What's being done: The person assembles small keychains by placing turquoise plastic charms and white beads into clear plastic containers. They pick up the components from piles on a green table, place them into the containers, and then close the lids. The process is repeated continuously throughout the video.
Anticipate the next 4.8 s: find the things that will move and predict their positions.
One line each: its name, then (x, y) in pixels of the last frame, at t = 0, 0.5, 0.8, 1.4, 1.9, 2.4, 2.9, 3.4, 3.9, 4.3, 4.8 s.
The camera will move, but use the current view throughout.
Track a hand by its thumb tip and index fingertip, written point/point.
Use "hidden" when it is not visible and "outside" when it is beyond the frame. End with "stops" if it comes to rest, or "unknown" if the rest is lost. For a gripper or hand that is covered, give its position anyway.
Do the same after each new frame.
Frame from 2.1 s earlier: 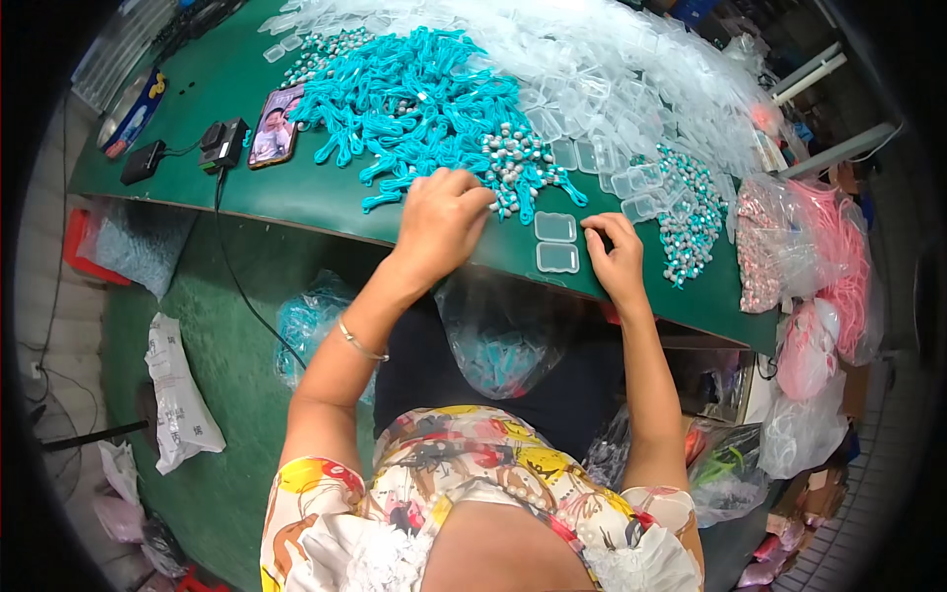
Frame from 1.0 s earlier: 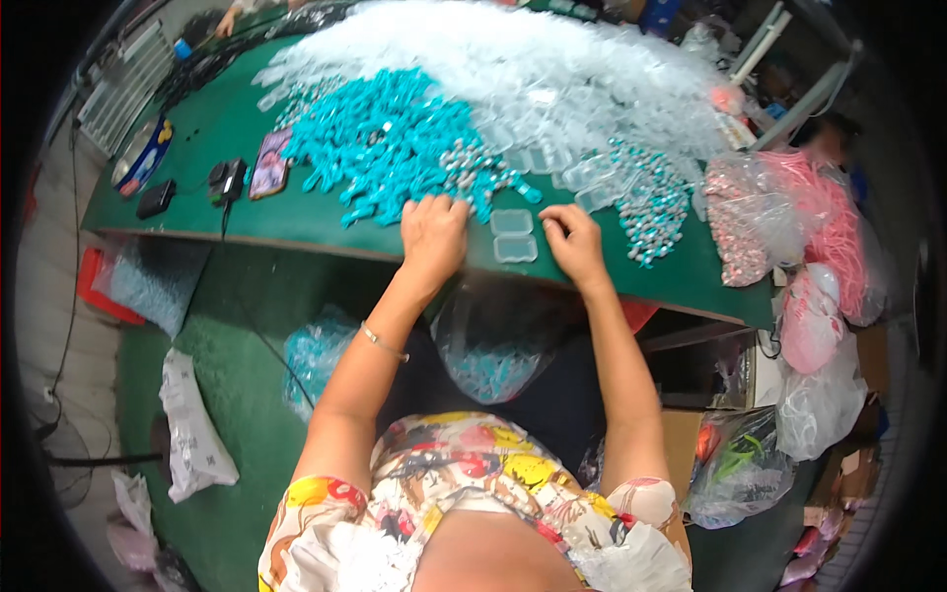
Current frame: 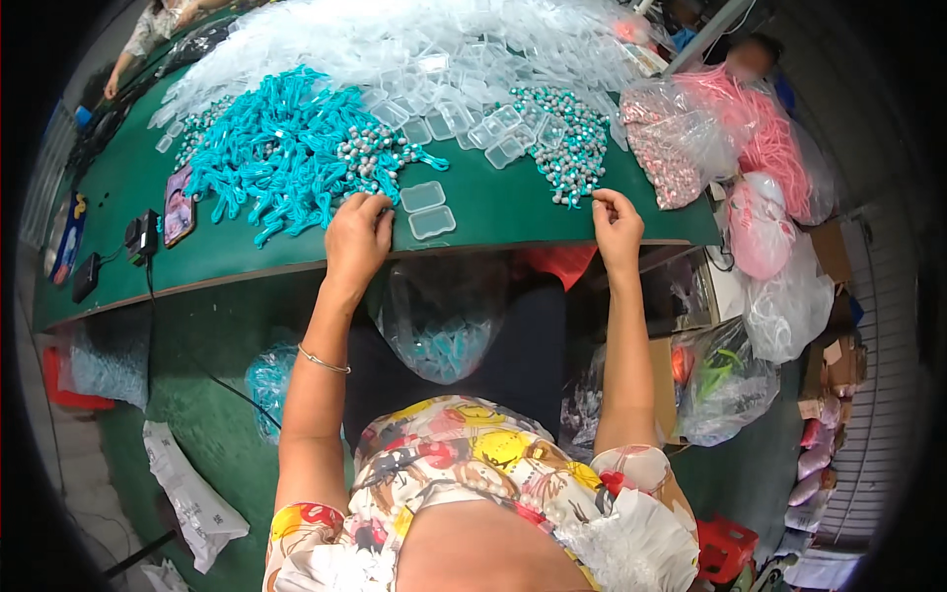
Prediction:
clear plastic hinged box: (428, 210) (428, 210) (428, 210) (430, 205) (433, 210) (432, 209) (434, 210) (437, 220) (440, 223) (439, 238) hidden
bundled turquoise cord: (432, 160) (432, 160) (432, 160) (432, 160) (445, 161) (430, 218) (436, 220) (436, 225) (440, 224) hidden hidden
gray and turquoise bead: (394, 209) (393, 218) (410, 220) (420, 225) (428, 229) hidden hidden hidden hidden hidden hidden
gray and turquoise bead: hidden (568, 200) (523, 201) (478, 213) (440, 224) hidden hidden hidden hidden hidden hidden
left hand: (389, 215)/(388, 205) (389, 219)/(389, 208) (407, 223)/(405, 211) (429, 230)/(422, 217) (431, 238)/(420, 211) (431, 240)/(419, 213) (434, 239)/(420, 212) (433, 240)/(414, 189) (431, 234)/(426, 210) (432, 243)/(423, 236) (467, 294)/(459, 286)
right hand: (596, 201)/(594, 193) (571, 203)/(572, 193) (530, 199)/(530, 194) (443, 219)/(438, 215) (456, 165)/(455, 158) (446, 216)/(444, 208) (453, 196)/(447, 186) (456, 206)/(450, 195) (450, 236)/(446, 211) (446, 238)/(444, 224) (500, 157)/(506, 125)

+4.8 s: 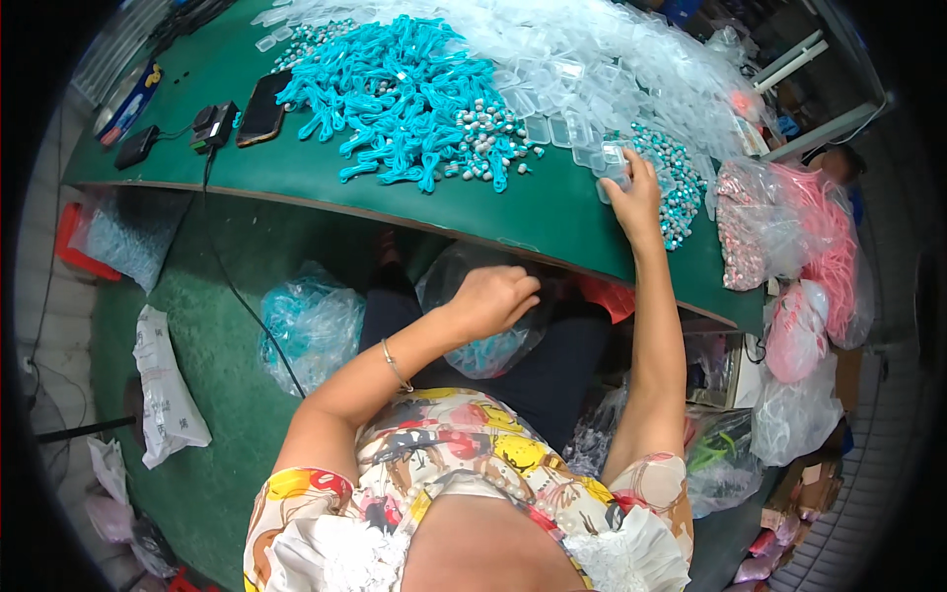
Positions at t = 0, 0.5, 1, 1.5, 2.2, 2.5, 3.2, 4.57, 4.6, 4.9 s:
clear plastic hinged box: (614, 184) (564, 220) (569, 218) (569, 218) (542, 209) (542, 212) (542, 217) (541, 227) (542, 227) (535, 232)
bundled turquoise cord: hidden hidden hidden hidden hidden hidden (545, 213) (541, 233) stops
gray and turquoise bead: hidden hidden (640, 209) (592, 225) (564, 228) (552, 230) hidden hidden hidden hidden
left hand: (532, 301)/(527, 290) (518, 165)/(520, 162) (531, 193)/(538, 182) (548, 223)/(554, 211) (532, 239)/(524, 223) (531, 240)/(527, 215) (529, 243)/(528, 212) (524, 249)/(526, 222) (523, 249)/(525, 222) (517, 253)/(518, 219)
right hand: (602, 182)/(618, 154) (583, 234)/(575, 235) (642, 214)/(646, 207) (595, 230)/(598, 220) (550, 230)/(554, 226) (535, 186)/(539, 181) (565, 220)/(561, 209) (561, 224)/(566, 212) (560, 226)/(566, 214) (549, 250)/(557, 235)

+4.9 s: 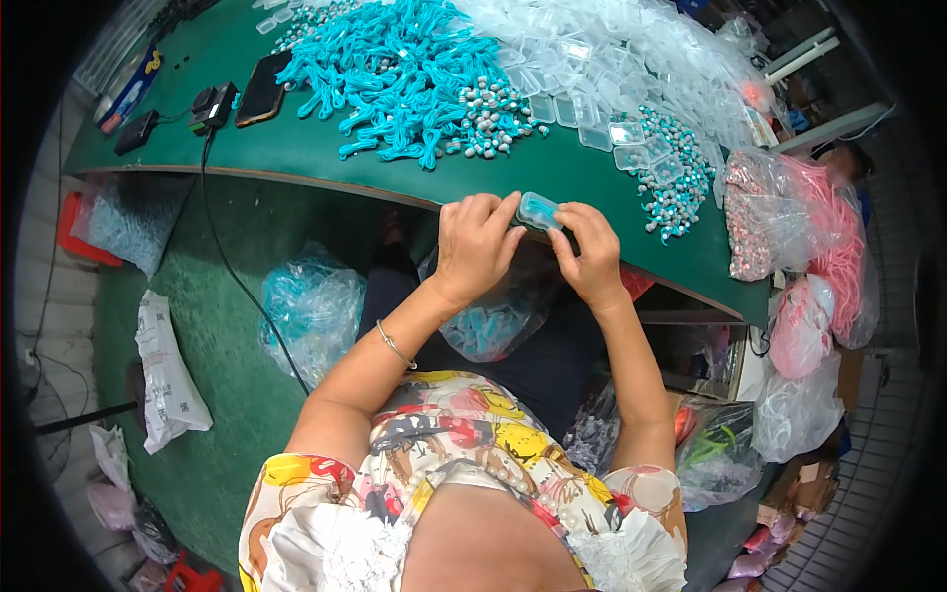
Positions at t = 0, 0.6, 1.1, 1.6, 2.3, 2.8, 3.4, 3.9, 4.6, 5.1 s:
clear plastic hinged box: (539, 212) (539, 226) (533, 293) hidden hidden hidden hidden hidden hidden hidden
clear plastic hinged box: (639, 154) (639, 154) (631, 155) (560, 206) (565, 208) (564, 199) (539, 200) stops
bundled turquoise cord: hidden hidden hidden hidden hidden hidden hidden (581, 149) (583, 173) (540, 207)
bundled turquoise cord: hidden hidden hidden hidden hidden hidden hidden (571, 149) (567, 169) (550, 182)
gray and turquoise bead: hidden hidden hidden hidden (602, 195) (563, 218) (540, 217) (540, 217) (540, 217) hidden
left hand: (520, 233)/(521, 198) (526, 231)/(521, 214) (528, 296)/(514, 287) (535, 126)/(549, 122) (552, 210)/(552, 201) (551, 224)/(557, 193) (529, 228)/(530, 193) stops
right hand: (553, 230)/(561, 215) (541, 234)/(546, 218) (634, 151)/(633, 140) (567, 210)/(567, 197) (607, 197)/(605, 189) (575, 218)/(566, 212) (505, 125)/(512, 116) (597, 167)/(595, 161) (595, 191)/(597, 180) (564, 218)/(564, 206)

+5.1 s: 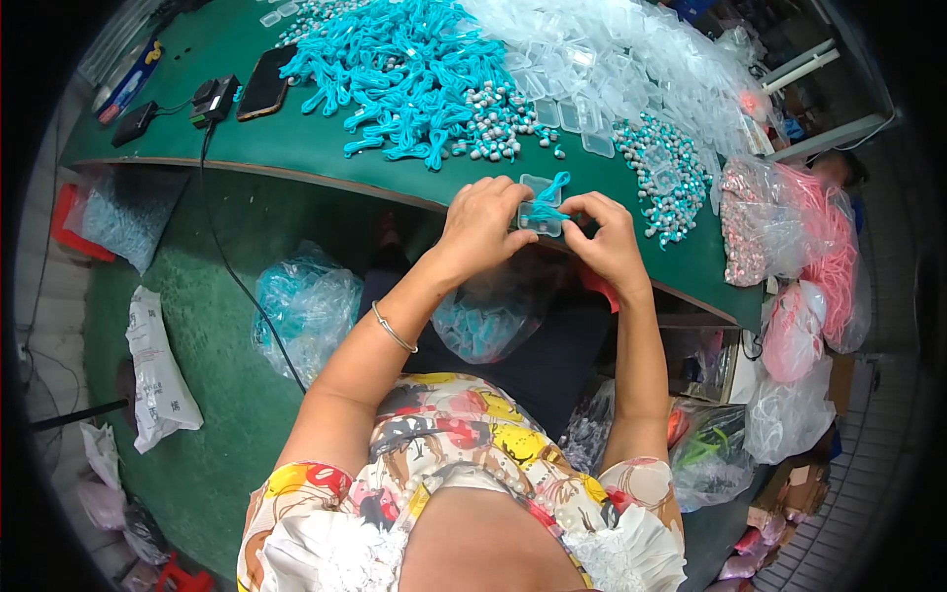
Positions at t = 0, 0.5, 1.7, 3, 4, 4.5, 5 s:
clear plastic hinged box: (540, 206) (540, 205) (548, 217) (538, 290) hidden hidden hidden
clear plastic hinged box: (596, 135) (596, 135) (596, 135) (598, 137) (588, 218) (583, 216) (582, 213)
bundled turquoise cord: (553, 186) (552, 184) (582, 169) stops
gray and turquoise bead: hidden hidden hidden hidden hidden (549, 189) (559, 205)
gray and turquoise bead: hidden hidden hidden hidden (619, 176) (614, 174) (579, 234)
left hand: (529, 234)/(529, 197) (533, 235)/(531, 198) (536, 229)/(541, 197) (535, 295)/(521, 283) (539, 176)/(543, 172) (545, 188)/(546, 180) (570, 230)/(572, 223)
right hand: (567, 223)/(567, 210) (571, 201)/(569, 182) (550, 230)/(558, 205) (602, 153)/(606, 135) (604, 195)/(599, 193) (615, 174)/(618, 167) (587, 232)/(590, 228)

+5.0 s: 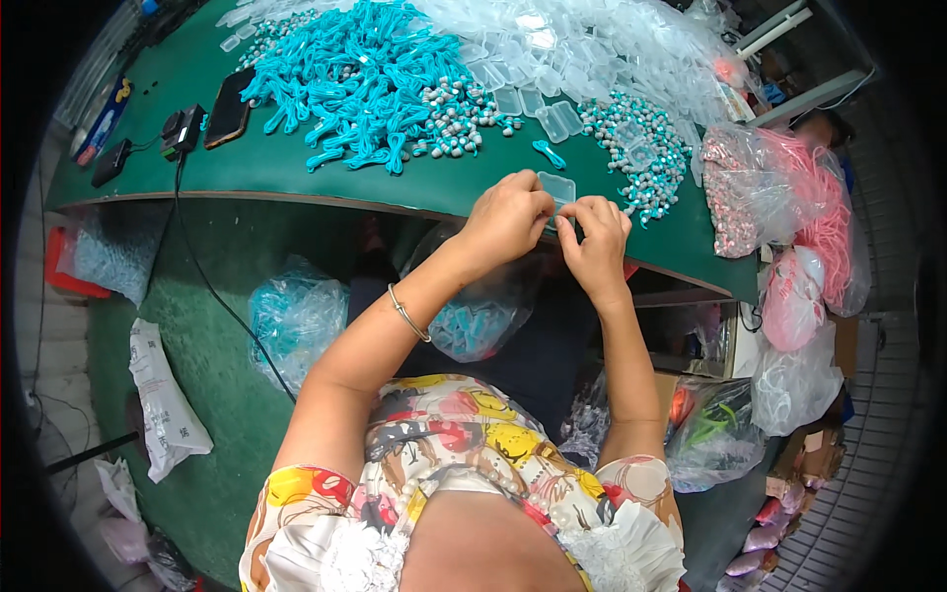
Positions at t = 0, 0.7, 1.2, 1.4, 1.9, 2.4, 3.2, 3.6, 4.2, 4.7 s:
clear plastic hinged box: (555, 198) (556, 205) (555, 202) (558, 204) (552, 216) (532, 220) hidden hidden hidden hidden
clear plastic hinged box: (559, 121) (559, 121) (559, 121) (559, 121) (559, 121) (559, 121) (559, 121) (559, 121) (529, 186) (523, 187)
bundled turquoise cord: (549, 152) (561, 189) (554, 214) (555, 214) (551, 217) (531, 220) hidden hidden hidden hidden
gray and turquoise bead: (530, 193) (548, 217) hidden hidden hidden hidden hidden hidden hidden hidden
gray and turquoise bead: hidden hidden hidden hidden hidden hidden hidden (588, 129) (534, 213) (531, 210)
left hand: (544, 217)/(546, 210) (545, 229)/(546, 184) (543, 230)/(547, 194) (540, 231)/(542, 198) (540, 233)/(544, 199) (525, 227)/(513, 217) (511, 131)/(513, 126) (523, 161)/(522, 151) (523, 209)/(516, 197) (507, 222)/(504, 199)
right hand: (562, 217)/(565, 213) (584, 198)/(584, 191) (572, 186)/(573, 175) (566, 198)/(577, 178) (559, 227)/(571, 209) (538, 222)/(533, 209) (562, 163)/(566, 154) (587, 133)/(586, 126) (543, 205)/(549, 203) (431, 156)/(413, 146)

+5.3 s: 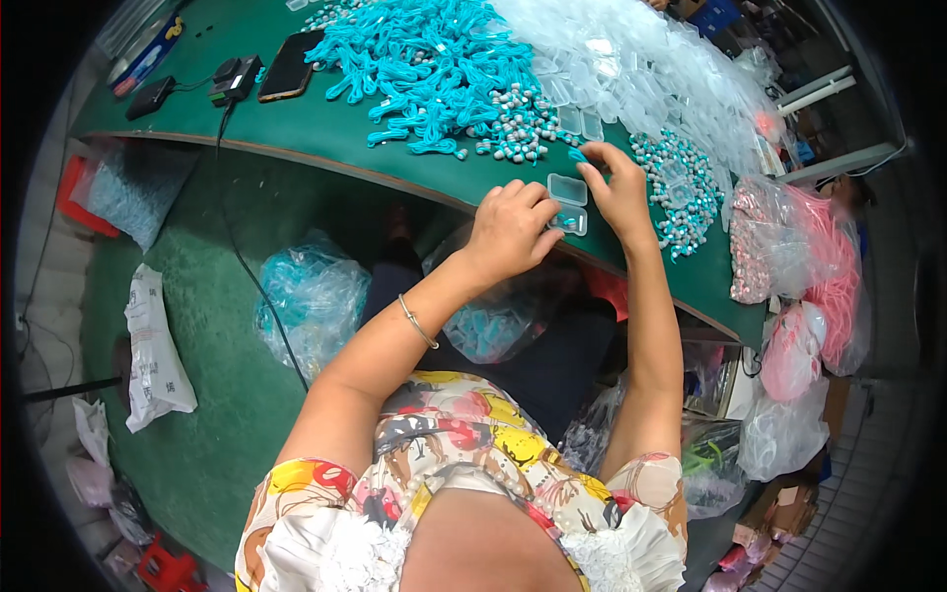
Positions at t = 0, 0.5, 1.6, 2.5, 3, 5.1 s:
bundled turquoise cord: (577, 155) (557, 212) hidden (566, 224) hidden (565, 214)
left hand: (556, 233)/(554, 211) (554, 233)/(554, 203) (558, 215)/(549, 206) (556, 223)/(549, 212) (563, 228)/(571, 201) (548, 232)/(561, 203)
right hand: (580, 165)/(582, 150) (570, 217)/(572, 207) (563, 218)/(564, 207) (573, 224)/(563, 208) (580, 226)/(578, 205) (592, 181)/(583, 174)

